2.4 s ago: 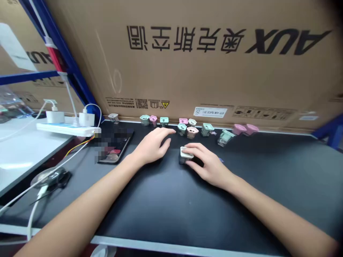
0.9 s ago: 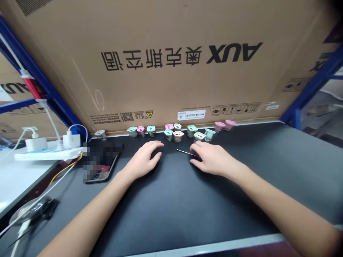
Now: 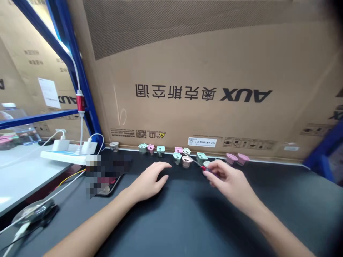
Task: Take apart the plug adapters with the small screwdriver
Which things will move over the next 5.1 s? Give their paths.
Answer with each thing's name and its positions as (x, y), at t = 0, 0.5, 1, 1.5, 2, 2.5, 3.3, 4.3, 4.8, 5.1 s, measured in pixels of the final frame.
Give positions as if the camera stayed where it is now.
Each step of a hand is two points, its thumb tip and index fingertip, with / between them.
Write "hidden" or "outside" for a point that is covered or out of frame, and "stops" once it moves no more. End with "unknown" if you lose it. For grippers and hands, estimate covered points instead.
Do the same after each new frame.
small screwdriver with red and purple handle: (203, 168) (204, 162) (200, 168) (193, 181) (195, 180) (193, 188) (193, 185) (193, 184) (187, 182) (187, 182)
pale pink adapter cap: (187, 160) (187, 160) (186, 169) (174, 183) (172, 178) (174, 186) (174, 184) (179, 183) (185, 197) (183, 198)
clear plastic adapter shell: (186, 165) (186, 165) (185, 175) (168, 184) (167, 180) (168, 185) (168, 183) (171, 183) (177, 195) (176, 195)
left hand: (167, 176)/(172, 168) (171, 178)/(176, 169) (172, 179)/(177, 167) (177, 196)/(181, 177) (174, 189)/(177, 177) (177, 194)/(177, 178) (172, 192)/(178, 179) (178, 197)/(177, 176) (182, 212)/(182, 189) (177, 208)/(177, 192)
right hand: (206, 173)/(208, 174) (209, 160)/(208, 157) (207, 161)/(206, 162) (199, 175)/(197, 175) (198, 181)/(194, 177) (195, 189)/(190, 187) (195, 187)/(189, 185) (194, 188)/(193, 177) (185, 204)/(182, 190) (184, 205)/(182, 193)

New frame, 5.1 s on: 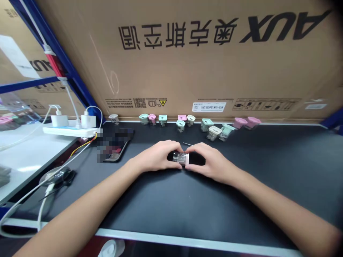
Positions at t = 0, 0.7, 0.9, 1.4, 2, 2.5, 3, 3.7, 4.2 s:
pale pink adapter cap: (187, 161) (189, 164) (190, 164) (174, 170) (176, 169) (174, 166) (170, 163) stops
clear plastic adapter shell: (180, 158) (172, 144) (171, 144) stops
small clear insert with metal strips: hidden (190, 158) (188, 158) (181, 171) (181, 170) (183, 169) (186, 166) stops
left hand: (181, 168)/(181, 156) (173, 150)/(170, 144) (171, 149)/(173, 140) (159, 137)/(168, 125) (180, 184)/(179, 167) (173, 172)/(174, 167) (170, 167)/(172, 163) stops
right hand: (187, 166)/(186, 156) (190, 167)/(191, 159) (191, 161)/(193, 162) (189, 171)/(188, 165) (185, 176)/(185, 170) (190, 174)/(192, 170) (192, 172)/(193, 168) (191, 171)/(192, 167) (190, 171)/(191, 165)

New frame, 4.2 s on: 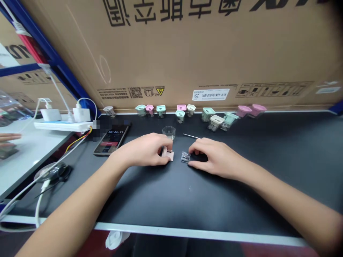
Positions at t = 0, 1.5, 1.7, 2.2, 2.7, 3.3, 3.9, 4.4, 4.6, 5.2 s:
small screwdriver with red and purple handle: (193, 136) (216, 117) (230, 122) (228, 128) (228, 125) (231, 125) (221, 125) (223, 127) (224, 129) (222, 126)
small clear insert with metal strips: (185, 157) (173, 134) (182, 152) (182, 142) (182, 139) (182, 139) (178, 133) stops
left hand: (169, 158)/(169, 156) (173, 138)/(173, 132) (180, 158)/(184, 150) (180, 150)/(184, 139) (183, 146)/(186, 135) (185, 149)/(186, 136) (182, 141)/(181, 130) (181, 142)/(181, 131) (180, 139)/(180, 127) (178, 139)/(180, 128)
right hand: (190, 163)/(191, 157) (217, 122)/(220, 116) (228, 114)/(229, 116) (233, 122)/(230, 120) (234, 121)/(231, 117) (235, 121)/(232, 118) (223, 125)/(223, 122) (224, 118)/(224, 134) (224, 118)/(232, 143) (223, 132)/(227, 135)

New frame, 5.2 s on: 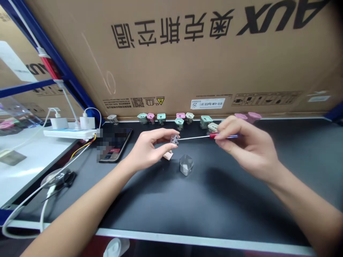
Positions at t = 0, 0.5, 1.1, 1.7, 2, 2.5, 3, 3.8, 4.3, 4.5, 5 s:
small screwdriver with red and purple handle: (213, 136) (217, 137) (214, 142) (221, 135) (219, 135) (219, 135) (218, 134) (219, 140) (219, 143) (218, 145) (212, 157)
small clear insert with metal strips: (175, 139) (178, 146) (183, 155) (180, 142) (180, 144) (180, 144) (179, 144) (180, 147) (183, 154) (182, 155) (186, 156)
left hand: (177, 146)/(179, 136) (180, 151)/(182, 142) (185, 160)/(188, 151) (182, 148)/(183, 139) (183, 149)/(183, 140) (183, 150)/(183, 140) (183, 150)/(183, 139) (182, 154)/(184, 143) (184, 158)/(187, 149) (184, 160)/(188, 150) (186, 163)/(194, 151)
right hand: (217, 140)/(220, 143) (223, 133)/(221, 126) (215, 136)/(213, 129) (226, 133)/(231, 130) (225, 133)/(229, 131) (224, 134)/(229, 131) (224, 133)/(228, 130) (222, 136)/(224, 132) (224, 138)/(224, 137) (220, 145)/(222, 140) (214, 148)/(213, 149)

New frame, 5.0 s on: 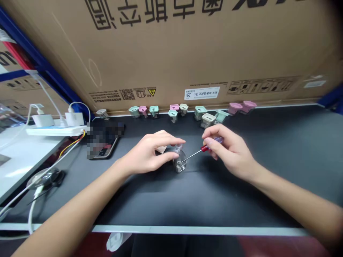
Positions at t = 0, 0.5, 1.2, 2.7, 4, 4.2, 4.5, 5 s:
small screwdriver with red and purple handle: (204, 148) (218, 139) (218, 143) (215, 144) (214, 144) (213, 143) (213, 141) (212, 145)
left hand: (178, 156)/(186, 143) (176, 151)/(180, 140) (177, 154)/(178, 140) (177, 157)/(181, 145) (177, 158)/(182, 146) stops
right hand: (206, 139)/(205, 140) (225, 132)/(223, 135) (221, 137)/(221, 143) (217, 144)/(218, 133) (216, 138)/(215, 135) (217, 140)/(217, 137) (216, 137)/(216, 139) (212, 144)/(213, 141)

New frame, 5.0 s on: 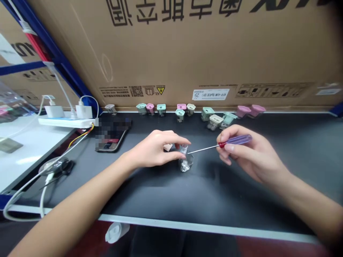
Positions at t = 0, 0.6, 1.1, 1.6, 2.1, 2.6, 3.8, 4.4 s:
small screwdriver with red and purple handle: (222, 145) (224, 146) (233, 138) (232, 135) (230, 135) (229, 136) (230, 136) (230, 139)
pale pink adapter cap: (168, 147) (168, 147) (168, 147) (166, 145) (179, 141) (187, 155) (183, 146) (187, 143)
clear plastic adapter shell: (186, 163) (186, 163) (186, 163) (186, 163) (186, 163) (186, 163) (183, 155) (185, 151)
small clear insert with metal strips: (183, 149) (184, 148) (186, 154) (185, 164) (185, 164) hidden hidden hidden
left hand: (185, 156)/(190, 146) (185, 155)/(190, 144) (184, 160)/(191, 149) (166, 153)/(174, 136) (176, 148)/(185, 137) (187, 168)/(197, 154) (185, 160)/(187, 144) (187, 159)/(189, 131)
right hand: (222, 144)/(223, 141) (224, 137)/(224, 144) (236, 128)/(233, 135) (233, 126)/(232, 133) (231, 127)/(229, 134) (232, 127)/(229, 134) (232, 126)/(229, 134) (231, 133)/(229, 138)

